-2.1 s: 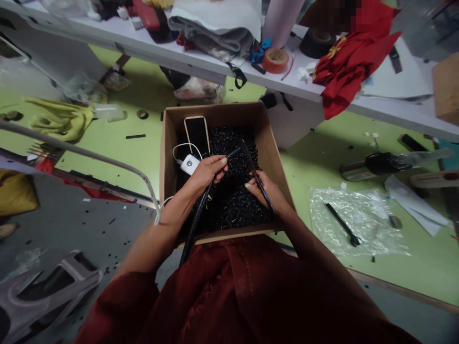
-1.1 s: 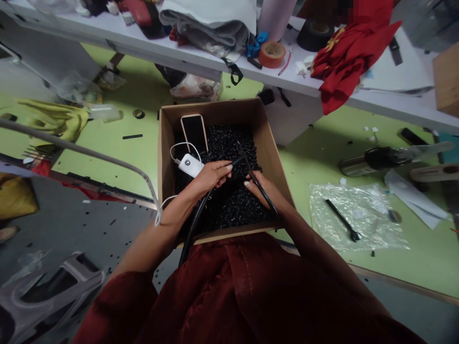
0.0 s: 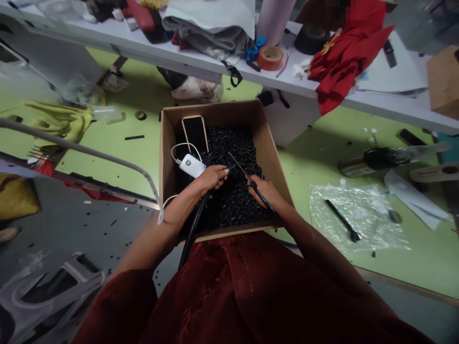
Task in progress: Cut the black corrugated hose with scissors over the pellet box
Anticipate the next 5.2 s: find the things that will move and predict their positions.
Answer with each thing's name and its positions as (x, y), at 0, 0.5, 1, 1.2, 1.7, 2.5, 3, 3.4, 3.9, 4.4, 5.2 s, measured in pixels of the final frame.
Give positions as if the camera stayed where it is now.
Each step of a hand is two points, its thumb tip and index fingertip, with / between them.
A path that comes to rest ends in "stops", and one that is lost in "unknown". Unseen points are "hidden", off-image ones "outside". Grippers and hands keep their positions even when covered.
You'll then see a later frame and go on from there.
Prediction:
large black-handled scissors: (250, 181) (255, 174) (257, 174) (252, 176) (252, 175) (251, 179) (252, 177) (251, 175) (254, 174) (251, 174) (256, 172)
left hand: (229, 171)/(227, 176) (229, 167)/(226, 171) (228, 169)/(230, 164) (228, 171)/(231, 165) (227, 171)/(229, 166) (226, 172)/(227, 166) (227, 172)/(227, 165) (226, 172)/(227, 165) (226, 168)/(229, 161) (230, 163)/(235, 166) (230, 159)/(232, 161)
right hand: (251, 188)/(247, 186) (253, 181)/(249, 178) (253, 182)/(251, 180) (250, 185)/(247, 182) (250, 184)/(247, 182) (249, 187)/(247, 187) (249, 187)/(247, 186) (248, 185)/(246, 183) (251, 183)/(249, 180) (248, 183)/(245, 178) (250, 181)/(248, 175)

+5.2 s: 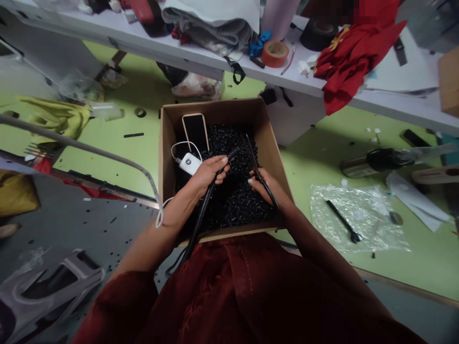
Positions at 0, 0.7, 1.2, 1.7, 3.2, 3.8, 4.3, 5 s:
large black-handled scissors: (257, 172) (253, 178) (252, 176) (253, 176) (254, 176) (252, 175) (247, 165) (247, 165)
left hand: (231, 159)/(232, 161) (232, 162)/(236, 160) (235, 166)/(239, 161) (235, 167)/(238, 163) (231, 166)/(235, 171) (232, 165)/(230, 167) (225, 166)/(226, 163) (226, 158)/(226, 158)
right hand: (251, 182)/(249, 175) (246, 189)/(244, 178) (244, 189)/(245, 177) (248, 185)/(245, 179) (255, 186)/(249, 184) (249, 185)/(246, 181) (244, 174)/(241, 170) (246, 174)/(245, 168)

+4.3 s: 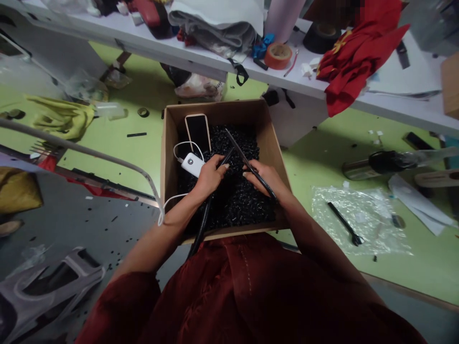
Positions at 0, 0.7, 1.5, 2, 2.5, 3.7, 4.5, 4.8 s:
left hand: (227, 166)/(228, 163) (228, 159)/(229, 158) (229, 160)/(230, 151) (232, 161)/(235, 156) (233, 159)/(236, 160) (231, 162)/(235, 157) (230, 165)/(234, 164) (229, 165)/(233, 163)
right hand: (245, 174)/(242, 170) (248, 175)/(247, 168) (241, 178)/(244, 166) (239, 181)/(240, 171) (238, 181)/(238, 171) (239, 178)/(238, 172) (247, 182)/(242, 178) (246, 181)/(242, 179)

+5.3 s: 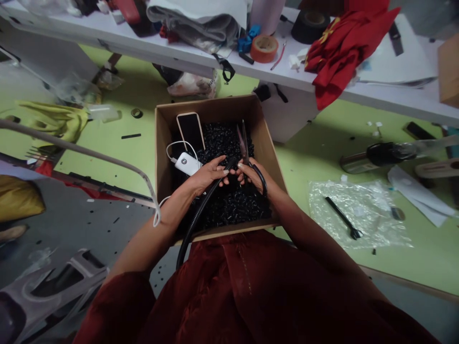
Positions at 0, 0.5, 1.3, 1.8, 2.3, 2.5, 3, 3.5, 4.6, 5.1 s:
large black-handled scissors: (247, 159) (253, 153) (242, 160) (238, 165) (239, 165) (238, 167) (238, 166) (238, 166) (238, 168) (244, 164)
black corrugated hose: (201, 205) (211, 205) (201, 198) (201, 199) (199, 197) (199, 198) (196, 200) stops
left hand: (231, 172)/(226, 156) (237, 178)/(240, 170) (221, 157)/(222, 155) (220, 157)/(222, 155) (216, 154)/(220, 149) (218, 155)/(221, 150) (221, 158)/(224, 156) (220, 157)/(223, 160) (218, 160)/(220, 163) (219, 161)/(219, 160)
right hand: (238, 165)/(239, 165) (240, 166)/(244, 159) (236, 170)/(237, 161) (233, 174)/(233, 169) (232, 174)/(232, 169) (231, 176)/(231, 170) (231, 177)/(231, 169) (235, 177)/(234, 173) (241, 178)/(236, 175) (240, 172)/(239, 169)

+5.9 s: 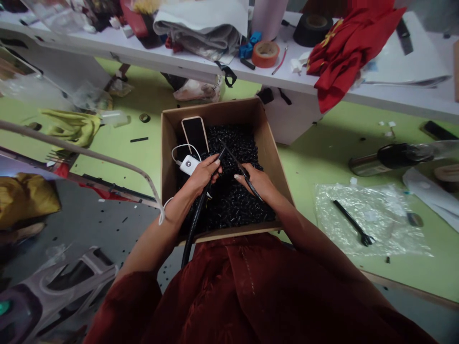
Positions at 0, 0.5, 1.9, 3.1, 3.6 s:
large black-handled scissors: (241, 167) (238, 168) (247, 178) (252, 187) (250, 191)
black corrugated hose: (201, 203) (200, 201) (212, 226) (208, 216) (206, 219)
left hand: (222, 161)/(224, 156) (222, 161)/(224, 156) (242, 185)/(245, 181) (230, 179)/(231, 176) (231, 180)/(233, 175)
right hand: (236, 177)/(239, 169) (236, 178)/(238, 170) (240, 183)/(239, 179) (246, 201)/(247, 185) (243, 203)/(241, 189)

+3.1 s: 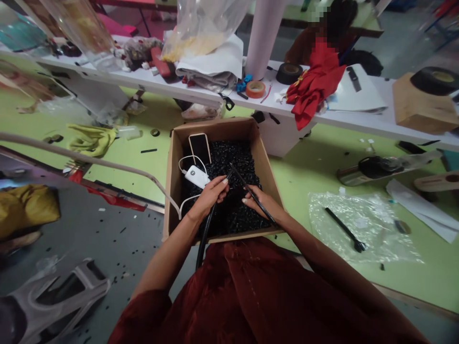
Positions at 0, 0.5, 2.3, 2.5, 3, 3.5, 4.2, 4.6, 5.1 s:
large black-handled scissors: (249, 190) (247, 194) (244, 195) (246, 193) (249, 187) (251, 185) (252, 170) (254, 163) (247, 166)
left hand: (229, 181)/(231, 180) (230, 182)/(233, 179) (228, 191)/(227, 189) (229, 188)/(229, 188) (231, 181)/(229, 182) (236, 183)/(233, 182) (241, 193)/(240, 192) (237, 192)/(234, 184) (235, 192)/(237, 194)
right hand: (244, 202)/(244, 189) (241, 204)/(239, 192) (248, 202)/(245, 201) (247, 200)/(244, 197) (247, 196)/(245, 192) (247, 192)/(247, 190) (244, 182)/(245, 174) (246, 175)/(248, 168) (243, 176)/(243, 169)

